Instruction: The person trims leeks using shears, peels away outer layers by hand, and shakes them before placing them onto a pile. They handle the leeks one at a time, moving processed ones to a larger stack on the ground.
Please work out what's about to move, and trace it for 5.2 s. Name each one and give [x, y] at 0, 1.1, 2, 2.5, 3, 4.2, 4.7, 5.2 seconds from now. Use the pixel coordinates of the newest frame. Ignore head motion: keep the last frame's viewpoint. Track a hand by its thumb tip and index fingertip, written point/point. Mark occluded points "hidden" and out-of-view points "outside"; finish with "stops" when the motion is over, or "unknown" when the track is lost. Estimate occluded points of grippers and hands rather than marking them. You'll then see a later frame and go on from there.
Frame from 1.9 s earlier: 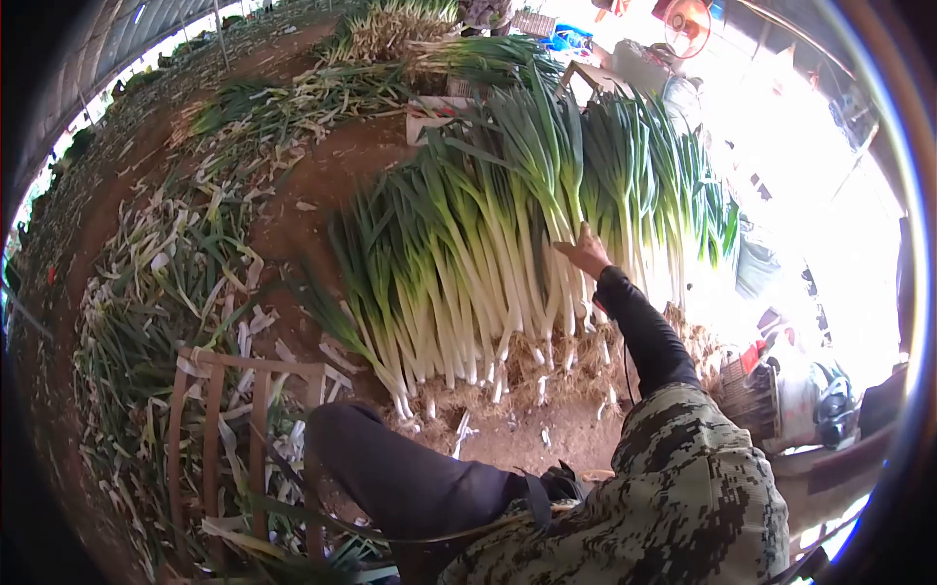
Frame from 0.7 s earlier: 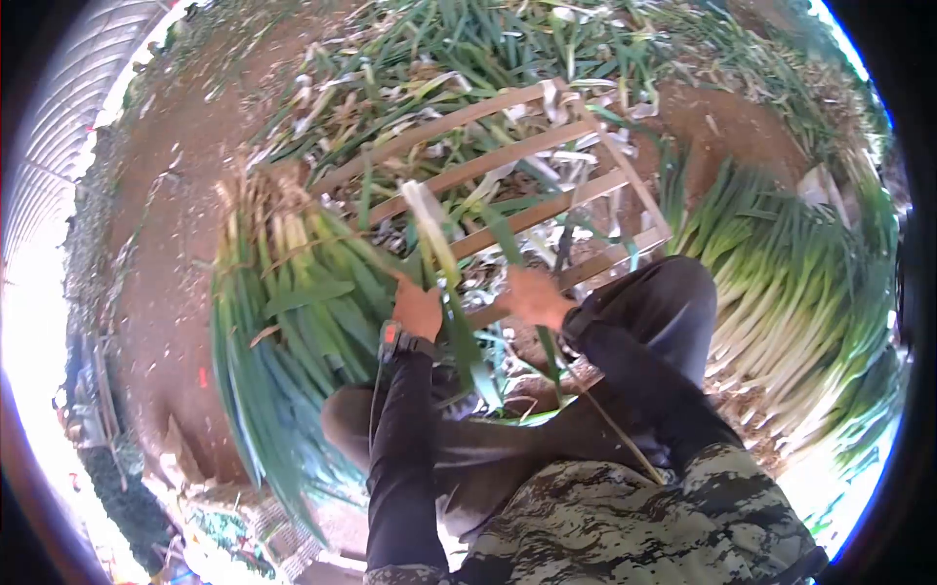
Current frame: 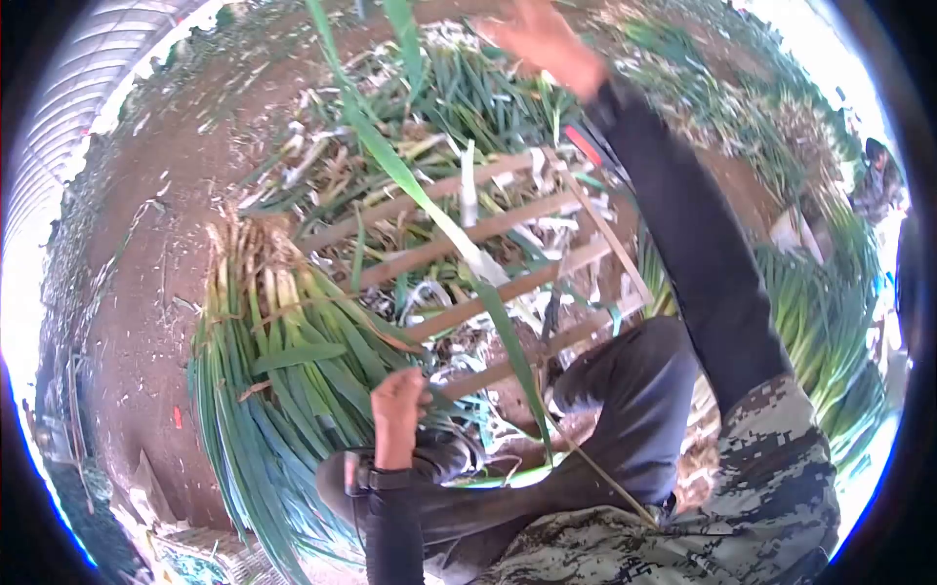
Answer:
metal trimming tool with hose: [552, 314] [565, 352] [503, 388] [496, 372] [500, 360] [561, 385] [534, 445] [513, 410]
thick leek with loose outer layers: hidden hidden hidden [341, 313] [379, 301] [448, 378] [474, 398] [480, 384]
loose leek leaf with white end: [505, 329] [467, 256] [412, 193] [412, 193] [412, 193] hidden hidden hidden
left hand: [415, 375]/[418, 371] [461, 239]/[454, 230] [475, 368]/[474, 368] [336, 308]/[329, 311] [394, 314]/[377, 316] [432, 374]/[436, 365] [460, 379]/[467, 383] [462, 371]/[465, 375]
right hand: [486, 60]/[493, 45] [571, 358]/[569, 358] [508, 425]/[510, 394] [511, 410]/[509, 401] [507, 395]/[508, 382] [563, 433]/[566, 411] [553, 481]/[554, 453] [531, 442]/[535, 421]

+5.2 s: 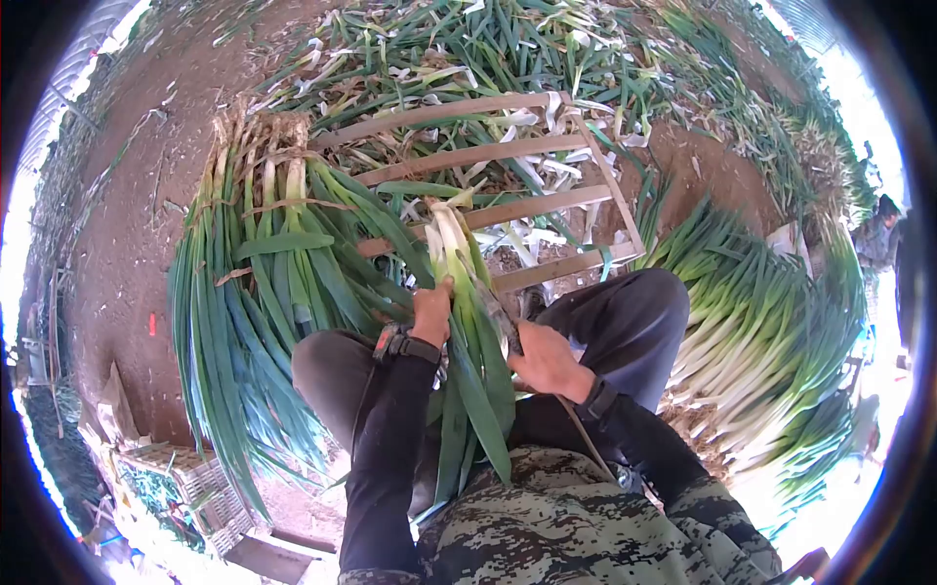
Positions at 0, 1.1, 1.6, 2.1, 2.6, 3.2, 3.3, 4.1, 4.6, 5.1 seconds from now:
metal trimming tool with hose: [498, 317] [468, 198] [512, 261] [531, 338] [523, 327] [478, 242] [477, 236] [499, 254] [553, 235] [594, 216]
thick leek with loose outer layers: [464, 295] [466, 288] [467, 292] [462, 294] [464, 290] [458, 289] [457, 291] [458, 283] [401, 211] [486, 157]
left hand: [449, 278]/[451, 285] [458, 283]/[460, 291] [459, 287]/[466, 289] [468, 287]/[471, 290] [469, 284]/[474, 290] [461, 283]/[464, 286] [459, 284]/[462, 285] [467, 287]/[452, 276] [447, 169]/[443, 183] [540, 151]/[533, 141]
right hand: [511, 356]/[517, 336] [472, 220]/[486, 218] [518, 294]/[529, 288] [548, 378]/[557, 362] [537, 364]/[548, 347] [493, 271]/[502, 267] [491, 260]/[498, 259] [513, 281]/[524, 272] [562, 268]/[571, 263] [591, 253]/[601, 253]

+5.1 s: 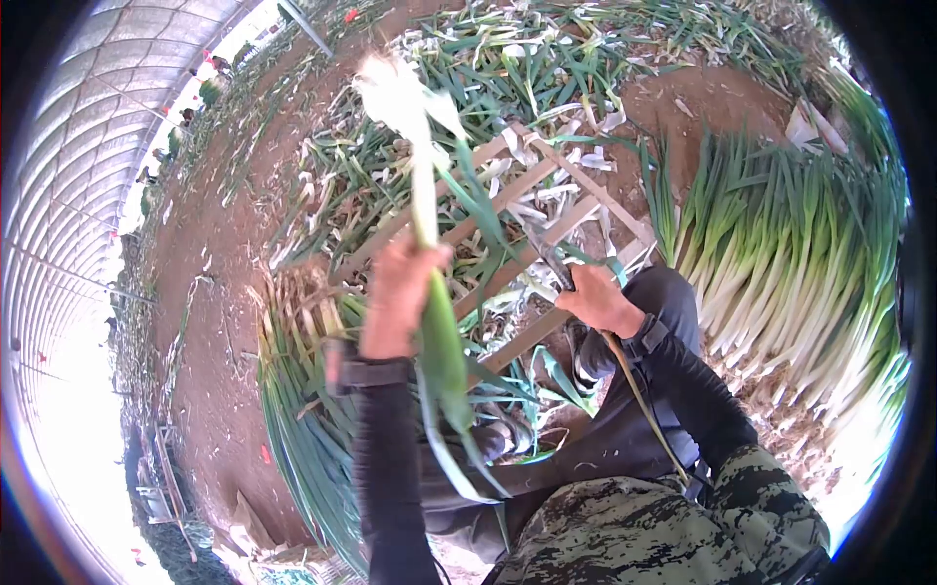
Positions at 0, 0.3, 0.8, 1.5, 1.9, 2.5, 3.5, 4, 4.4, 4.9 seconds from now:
metal trimming tool with hose: [552, 260] [535, 271] [511, 261] [479, 259] [454, 263] [495, 250] [482, 343] [474, 327] [474, 316] [452, 279]
thick leek with loose outer layers: [430, 263] [504, 313] [498, 321] stops
leek with curved stem and broad leaves: hidden hidden hidden [387, 319] [388, 316] [459, 303] [465, 331] [464, 323] [460, 320] [465, 313]
left hand: [444, 255]/[440, 246] [514, 322]/[508, 320] [511, 325]/[507, 321] [384, 313]/[380, 321] [370, 306]/[354, 313] [443, 309]/[450, 299] [449, 346]/[451, 329] [447, 342]/[448, 328] [440, 338]/[452, 332] [446, 336]/[451, 320]
right hand: [562, 298]/[575, 289] [546, 302]/[558, 292] [523, 282]/[534, 274] [490, 292]/[498, 286] [468, 295]/[478, 286] [505, 284]/[515, 277] [498, 372]/[511, 361] [493, 352]/[506, 337] [483, 337]/[496, 327] [463, 294]/[473, 288]

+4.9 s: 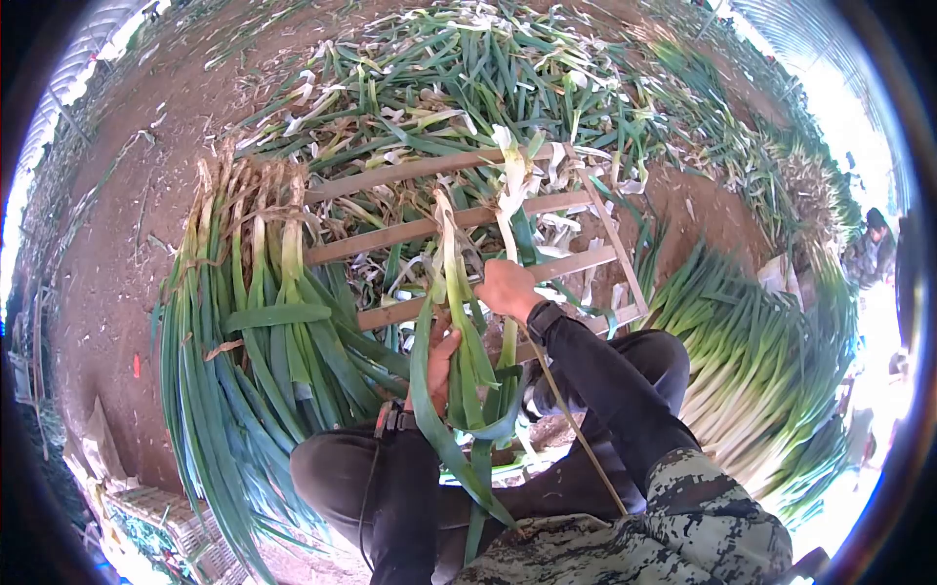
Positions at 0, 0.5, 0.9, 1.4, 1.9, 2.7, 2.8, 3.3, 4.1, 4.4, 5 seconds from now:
metal trimming tool with hose: [476, 265] [490, 265] [538, 300] [609, 284] [587, 273] [554, 270] [558, 275] [622, 319] [515, 457] [511, 461] [481, 421]
leek with curved stem and broad leaves: [457, 304] [453, 309] [458, 312] [522, 284] [489, 337] stops
leek with splayed bent leaves: hidden hidden hidden hidden [297, 268] [279, 290] [284, 293] [23, 264] [449, 413] [447, 422] [448, 413]
left hand: [457, 329]/[460, 311] [447, 327]/[452, 302] [455, 331]/[465, 294] [535, 308]/[528, 269] [349, 284]/[342, 280] [290, 308]/[270, 306] [289, 323]/[268, 316] [32, 245]/[38, 236] [440, 397]/[448, 386] [438, 403]/[444, 397] [437, 411]/[443, 401]
right hand: [484, 287]/[493, 285] [498, 288]/[511, 285] [550, 340]/[556, 327] [606, 317]/[609, 316] [581, 305]/[579, 304] [553, 311]/[555, 311] [555, 315]/[553, 307] [619, 339]/[597, 331] [536, 498]/[539, 475] [532, 499]/[535, 478] [499, 458]/[509, 444]

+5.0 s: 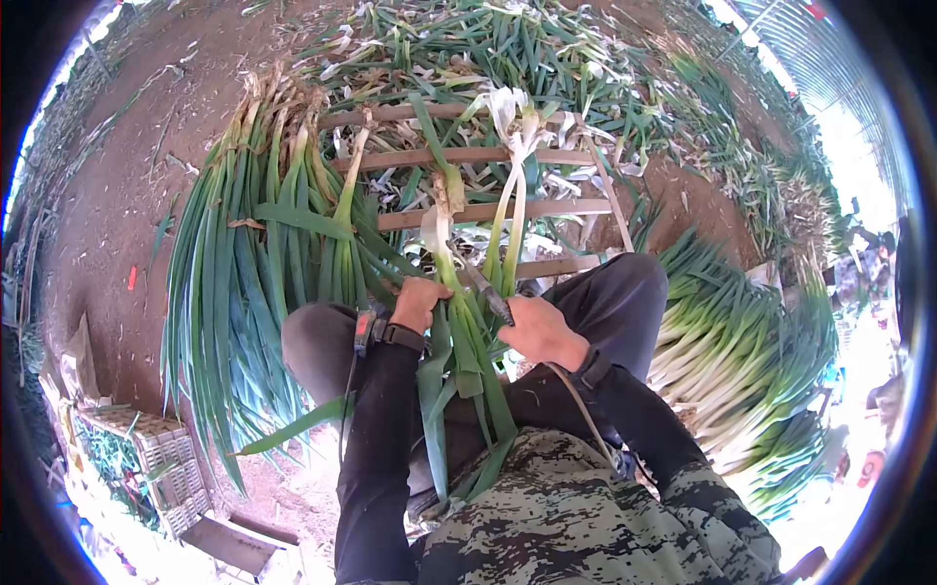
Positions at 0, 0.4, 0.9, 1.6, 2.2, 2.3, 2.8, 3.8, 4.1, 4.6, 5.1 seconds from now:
metal trimming tool with hose: [489, 294] [474, 251] [475, 245] [470, 217] [531, 238] [547, 222] [586, 216] [540, 210] [536, 211] [566, 225] [530, 285]
leek with splayed bent leaves: [455, 297] [454, 287] [456, 280] [457, 284] [451, 249] [456, 220] [505, 204] [479, 234] stops
slender leek with long leaves: [343, 222] [343, 222] [343, 222] [343, 222] [343, 222] [343, 222] [343, 222] [354, 215] [369, 189] hidden [416, 253]
left hand: [443, 301]/[450, 291] [453, 297]/[456, 283] [460, 294]/[456, 292] [457, 287]/[446, 273] [468, 240]/[466, 242] [471, 205]/[469, 203] [520, 185]/[519, 189] [359, 224]/[349, 219] [378, 193]/[365, 185] unknown
right hand: [503, 331]/[512, 323] [480, 281]/[494, 277] [479, 274]/[491, 268] [480, 244]/[488, 245] [539, 273]/[546, 268] [556, 261]/[560, 257] [584, 245]/[591, 247] [545, 241]/[558, 244] [541, 245]/[549, 245] [560, 249]/[553, 252] [538, 322]/[545, 317]

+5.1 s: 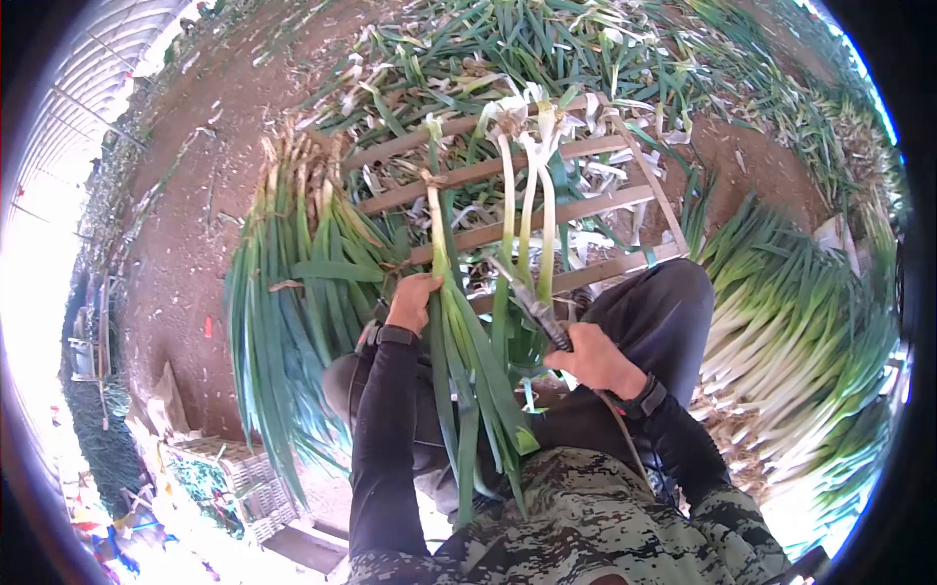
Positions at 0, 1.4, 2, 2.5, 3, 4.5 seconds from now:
metal trimming tool with hose: [542, 317] [454, 224] [447, 209] [452, 213] [493, 293] [448, 226]
left hand: [436, 276]/[441, 274] [441, 277]/[440, 290] [437, 283]/[442, 291] [437, 285]/[449, 292] [435, 286]/[446, 290] [431, 296]/[425, 285]
right hand: [550, 357]/[562, 347] [463, 251]/[476, 247] [457, 230]/[468, 222] [464, 237]/[479, 230] [509, 322]/[526, 311] [464, 251]/[473, 249]

